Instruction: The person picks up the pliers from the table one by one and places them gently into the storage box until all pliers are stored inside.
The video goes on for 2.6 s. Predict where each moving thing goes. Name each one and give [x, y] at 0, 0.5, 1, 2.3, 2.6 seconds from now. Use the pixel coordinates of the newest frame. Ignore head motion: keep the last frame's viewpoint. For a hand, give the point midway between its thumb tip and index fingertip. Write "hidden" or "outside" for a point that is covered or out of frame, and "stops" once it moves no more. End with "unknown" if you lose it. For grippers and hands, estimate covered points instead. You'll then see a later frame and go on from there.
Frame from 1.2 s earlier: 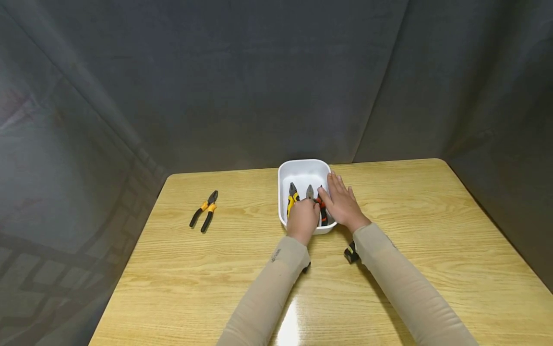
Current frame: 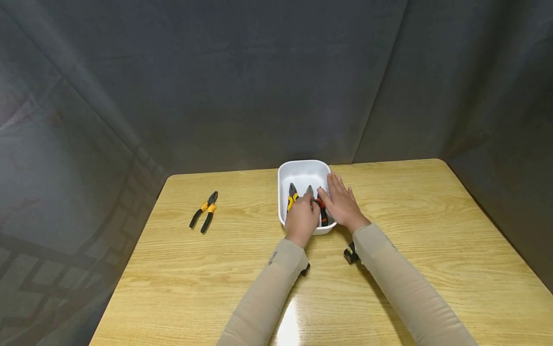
left hand: [318, 202] [317, 198] [314, 194] [282, 188] [275, 187]

